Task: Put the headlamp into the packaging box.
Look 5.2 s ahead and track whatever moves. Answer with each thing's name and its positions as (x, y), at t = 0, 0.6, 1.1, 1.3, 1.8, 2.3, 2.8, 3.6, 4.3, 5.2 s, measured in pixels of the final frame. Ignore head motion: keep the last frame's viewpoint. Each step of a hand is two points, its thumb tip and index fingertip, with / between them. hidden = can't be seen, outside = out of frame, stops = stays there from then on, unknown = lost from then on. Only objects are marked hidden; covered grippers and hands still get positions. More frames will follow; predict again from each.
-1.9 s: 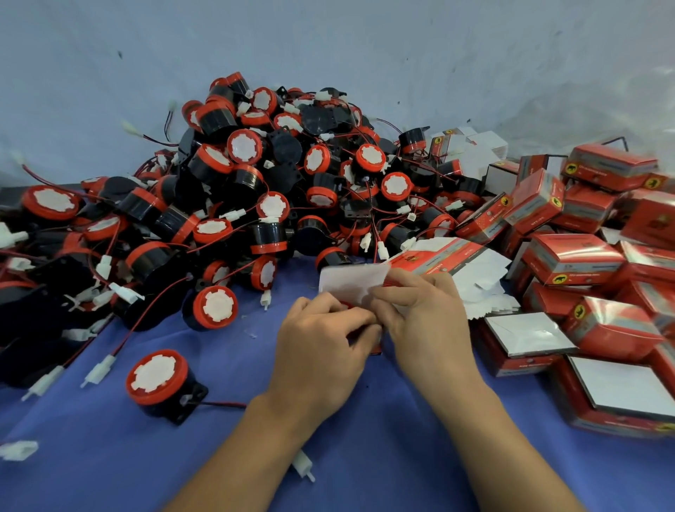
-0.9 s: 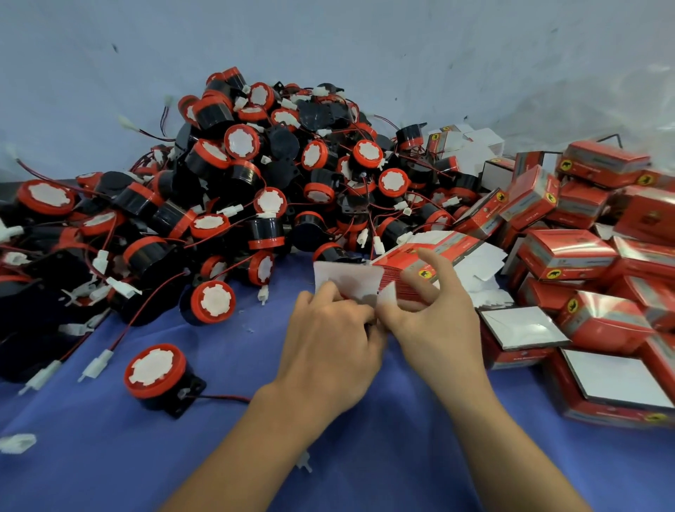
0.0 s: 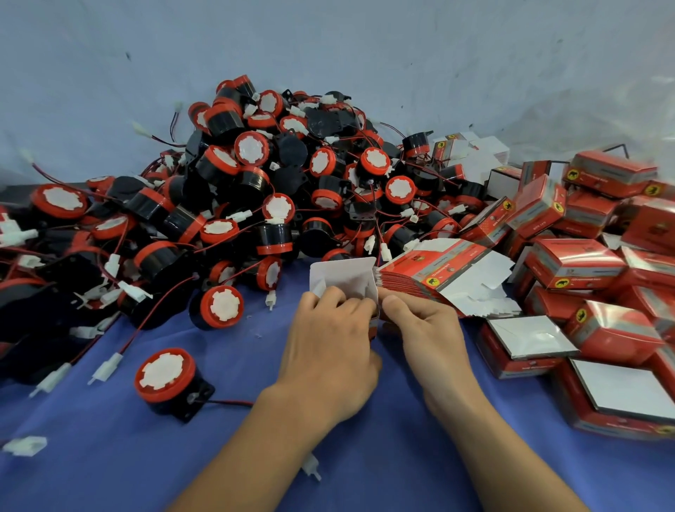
red packaging box: (346, 289) (337, 285) (332, 282) (333, 280) (344, 311) (347, 307) (348, 308) (343, 294) (345, 324) (346, 329)
left hand: (372, 349)/(372, 324) (357, 341)/(365, 326) (350, 330)/(353, 259) (360, 330)/(349, 248) (311, 298)/(303, 272) (312, 285)/(325, 263) (320, 285)/(334, 263) (334, 288)/(334, 265) (337, 307)/(342, 292) (335, 334)/(340, 299)
right hand: (386, 297)/(367, 284) (373, 322)/(362, 280) (390, 326)/(355, 300) (367, 341)/(335, 281) (373, 333)/(342, 292) (357, 344)/(345, 289) (349, 338)/(340, 290) (346, 337)/(346, 259) (370, 314)/(354, 278) (367, 341)/(348, 304)

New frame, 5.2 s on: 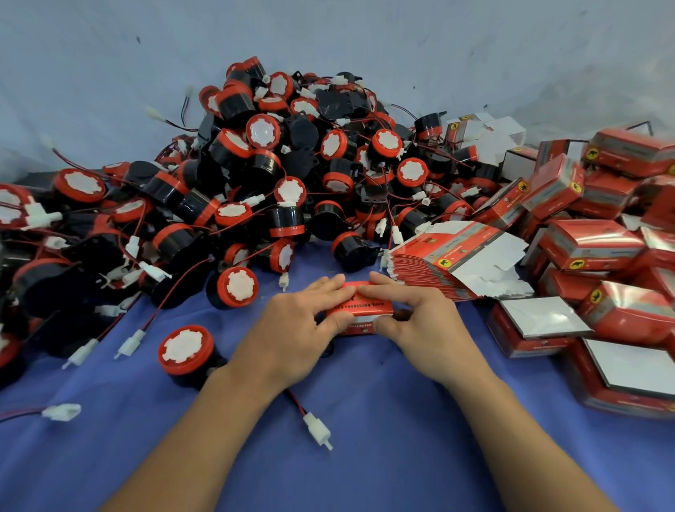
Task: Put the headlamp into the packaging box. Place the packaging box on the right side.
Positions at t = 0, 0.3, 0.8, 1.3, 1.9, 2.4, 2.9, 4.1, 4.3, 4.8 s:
red packaging box: (359, 309) (358, 312) (356, 310) (355, 310) (356, 308) (359, 308) (359, 307) (451, 309) (631, 124) (663, 166)
left hand: (347, 314)/(352, 280) (346, 301)/(353, 281) (346, 291)/(351, 284) (341, 309)/(352, 285) (342, 321)/(357, 301) (345, 316)/(354, 303) (344, 298)/(352, 288) (462, 285)/(466, 262) (454, 247)/(465, 240) (426, 277)/(488, 244)
right hand: (379, 321)/(360, 285) (370, 305)/(356, 284) (373, 304)/(356, 283) (371, 308)/(357, 287) (371, 313)/(360, 296) (382, 322)/(373, 299) (387, 297)/(375, 291) (499, 342)/(477, 306) (583, 184)/(545, 193) (496, 273)/(491, 240)

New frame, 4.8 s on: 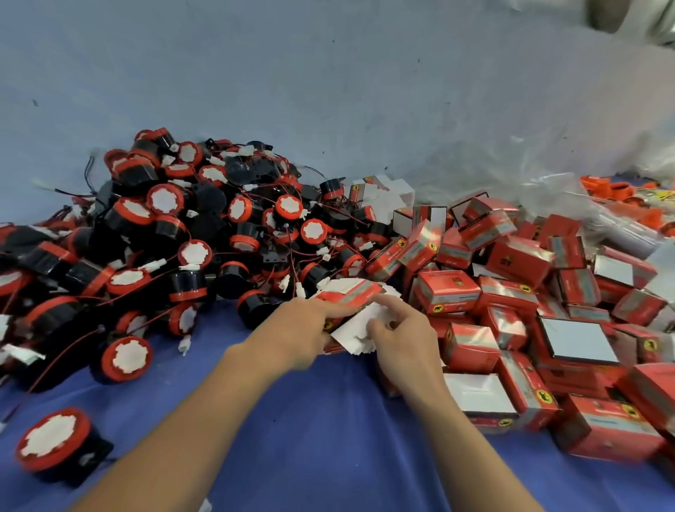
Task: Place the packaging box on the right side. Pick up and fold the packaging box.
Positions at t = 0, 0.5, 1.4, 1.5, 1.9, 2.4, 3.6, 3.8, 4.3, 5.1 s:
red packaging box: (353, 304) (347, 315) (317, 289) (292, 309) (247, 364) (234, 376) (277, 336) (255, 349) (262, 347) (266, 345)
left hand: (320, 330)/(367, 298) (328, 327)/(351, 309) (290, 308)/(291, 286) (258, 299)/(270, 292) (215, 339)/(235, 347) (216, 345)/(234, 354) (247, 359)/(253, 294) (221, 348)/(229, 282) (226, 352)/(250, 306) (232, 335)/(258, 314)
right hand: (374, 322)/(371, 293) (358, 326)/(356, 306) (358, 265)/(340, 265) (338, 301)/(321, 293) (289, 364)/(281, 340) (237, 425)/(235, 357) (292, 369)/(273, 359) (283, 379)/(263, 350) (304, 338)/(288, 339) (282, 360)/(287, 336)

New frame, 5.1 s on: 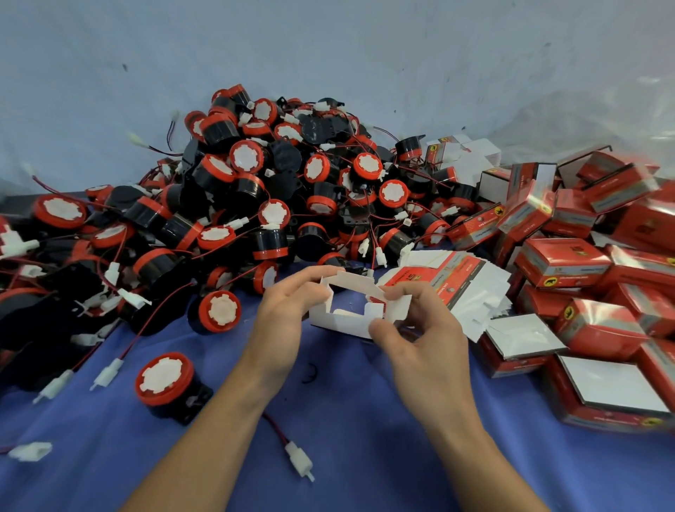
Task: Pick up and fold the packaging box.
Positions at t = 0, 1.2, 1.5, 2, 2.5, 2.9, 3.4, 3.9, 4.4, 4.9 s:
red packaging box: (355, 307) (352, 317) (348, 320) (343, 323) (359, 331) (348, 349) (344, 355) (350, 353) (351, 355) (369, 337)
left hand: (327, 293)/(349, 274) (333, 292)/(348, 272) (331, 299)/(348, 276) (330, 291)/(347, 276) (349, 307)/(364, 299) (335, 323)/(358, 320) (344, 340)/(361, 300) (337, 352)/(367, 312) (341, 346)/(366, 316) (345, 287)/(370, 286)
right hand: (377, 324)/(383, 298) (375, 318)/(359, 290) (358, 334)/(345, 297) (363, 312)/(347, 303) (376, 316)/(367, 302) (371, 328)/(353, 316) (350, 334)/(338, 330) (359, 329)/(353, 323) (357, 329)/(355, 337) (371, 304)/(353, 315)

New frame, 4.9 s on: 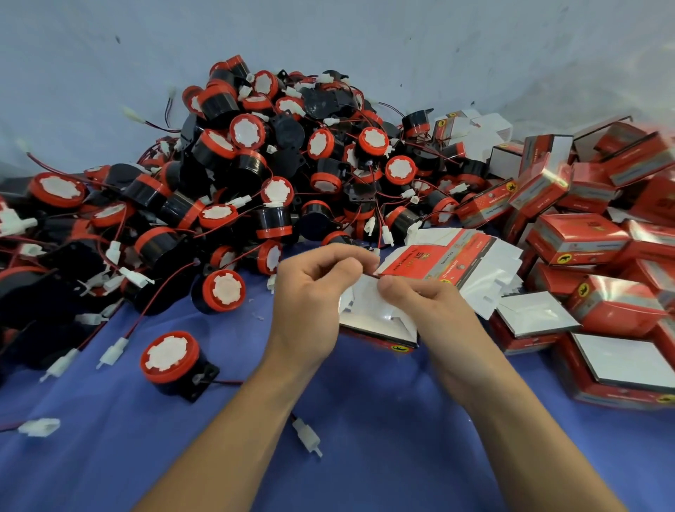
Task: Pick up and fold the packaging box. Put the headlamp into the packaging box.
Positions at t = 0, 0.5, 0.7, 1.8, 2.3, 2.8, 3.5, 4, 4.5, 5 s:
red packaging box: (377, 315) (368, 307) (366, 303) (329, 290) (326, 293) (333, 295) (338, 303) (341, 307) (337, 309) (340, 301)
round red and black headlamp: hidden hidden hidden (358, 183) (352, 191) (430, 86) (330, 303) (324, 309) (329, 311) (331, 316)
left hand: (352, 263)/(378, 262) (348, 295)/(376, 259) (346, 296)/(364, 247) (311, 280)/(330, 250) (311, 279)/(329, 259) (316, 275)/(331, 273) (314, 280)/(345, 270) (329, 277)/(344, 280) (320, 282)/(344, 272) (331, 285)/(343, 269)
right hand: (379, 281)/(360, 293) (375, 285)/(367, 269) (366, 298)/(370, 268) (369, 268)/(358, 235) (339, 202)/(345, 184) (440, 87)/(424, 99) (364, 264)/(366, 259) (382, 290)/(326, 276) (388, 300)/(379, 312) (351, 308)/(345, 323)

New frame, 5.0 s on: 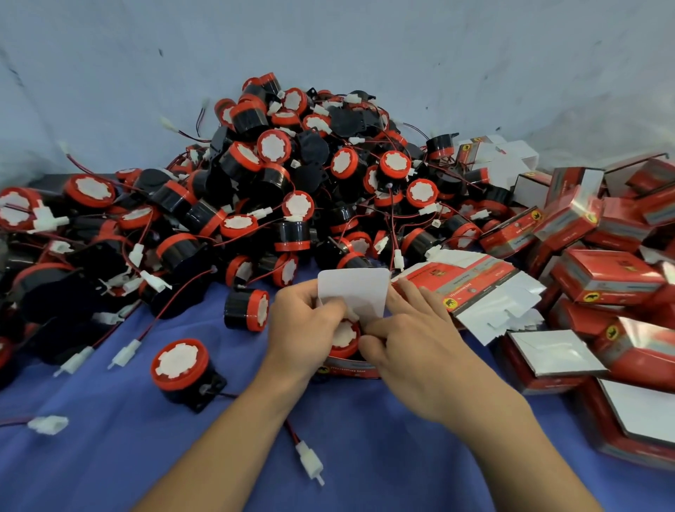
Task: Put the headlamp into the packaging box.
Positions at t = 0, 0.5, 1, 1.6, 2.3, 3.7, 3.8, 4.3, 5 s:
red packaging box: (352, 322) (356, 331) (352, 325) (353, 326) (354, 327) (354, 326) (350, 329) (356, 335) (362, 340)
round red and black headlamp: (343, 337) (348, 340) (343, 337) (351, 343) (348, 323) (342, 323) (336, 333) hidden hidden
left hand: (345, 305)/(359, 289) (346, 311)/(361, 278) (342, 319)/(357, 309) (364, 296)/(357, 297) (364, 338)/(359, 279) (357, 337)/(357, 267) (345, 316)/(363, 280) (350, 324)/(358, 300) (350, 353)/(367, 317)
right hand: (364, 330)/(356, 344) (381, 334)/(368, 334) (367, 328)/(362, 334) (380, 343)/(380, 365) (380, 325)/(355, 321) (368, 325)/(356, 300) (369, 327)/(356, 301) (380, 315)/(356, 302) (367, 362)/(362, 310)

